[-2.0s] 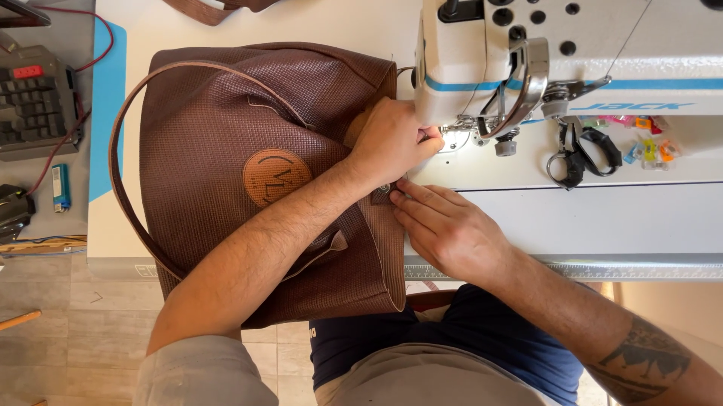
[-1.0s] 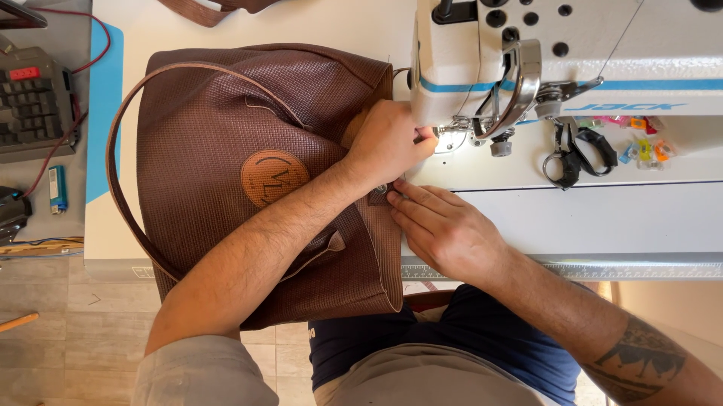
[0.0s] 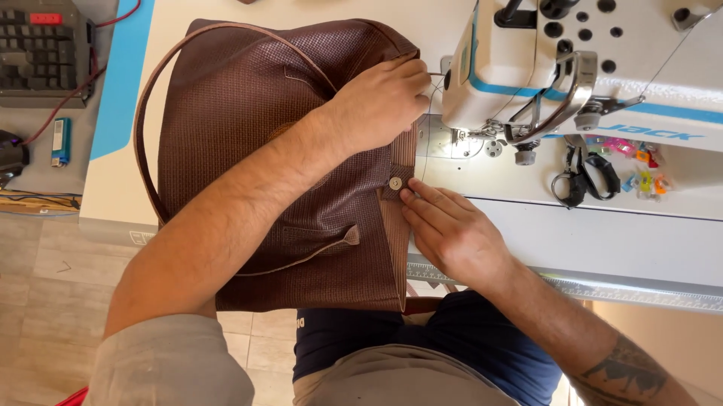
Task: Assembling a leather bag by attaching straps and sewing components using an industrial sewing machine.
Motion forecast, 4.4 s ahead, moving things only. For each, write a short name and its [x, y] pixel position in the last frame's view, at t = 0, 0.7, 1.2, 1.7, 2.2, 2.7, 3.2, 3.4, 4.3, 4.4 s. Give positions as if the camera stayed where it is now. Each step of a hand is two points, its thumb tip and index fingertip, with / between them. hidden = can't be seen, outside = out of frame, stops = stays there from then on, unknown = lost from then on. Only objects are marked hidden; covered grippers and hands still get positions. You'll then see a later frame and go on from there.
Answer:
brown leather tote bag: [287, 169] [293, 165] [297, 162] [298, 162] [294, 168] [316, 163] [346, 157] [347, 154] [351, 159] [345, 155]
left hand: [410, 118]/[421, 106] [459, 90]/[471, 45] [442, 132]/[446, 115] [442, 66]/[453, 53] [409, 153]/[405, 136] [435, 140]/[428, 123] [466, 77]/[467, 86] [480, 61]/[469, 66] [288, 87]/[216, 23] [268, 96]/[255, 37]
right hand: [410, 223]/[403, 208] [413, 225]/[407, 208] [413, 220]/[406, 207] [413, 224]/[405, 207] [412, 223]/[405, 208] [432, 213]/[427, 199] [461, 193]/[458, 182] stops

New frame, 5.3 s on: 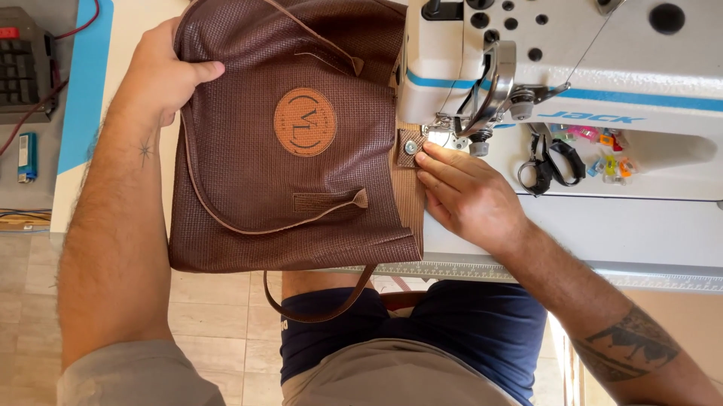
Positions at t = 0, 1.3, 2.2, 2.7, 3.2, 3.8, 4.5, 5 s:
left hand: [219, 69]/[215, 21] [233, 59]/[171, 5] [419, 268]/[421, 170] [411, 260]/[423, 168] [403, 263]/[420, 170] stops

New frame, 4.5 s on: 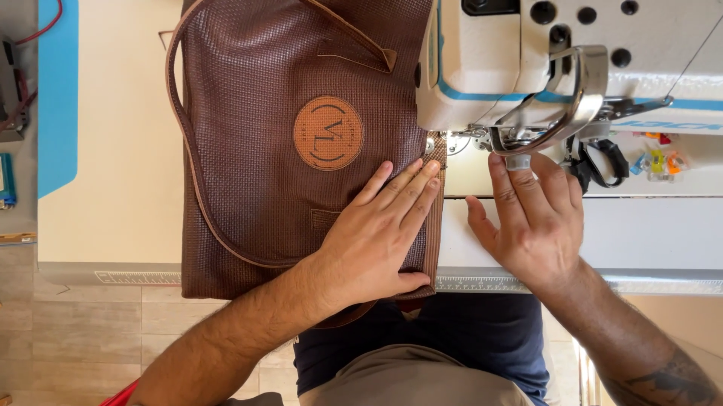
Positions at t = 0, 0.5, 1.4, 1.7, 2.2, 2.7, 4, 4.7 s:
brown leather tote bag: [310, 140] [310, 141] [310, 133] [311, 132] [312, 127] [313, 126] [310, 119] [311, 113]
left hand: [431, 284]/[438, 179] [429, 286]/[438, 184] [430, 272]/[440, 168] [429, 272]/[439, 169] [430, 268]/[442, 161] [432, 266]/[439, 165] [429, 257]/[433, 159] [431, 250]/[433, 154]
right hand: [469, 191]/[492, 156] [470, 192]/[492, 156] [467, 201]/[469, 181] [452, 209]/[446, 178] [456, 208]/[453, 179] [465, 203]/[462, 182] [488, 194]/[496, 161] [492, 193]/[497, 159]

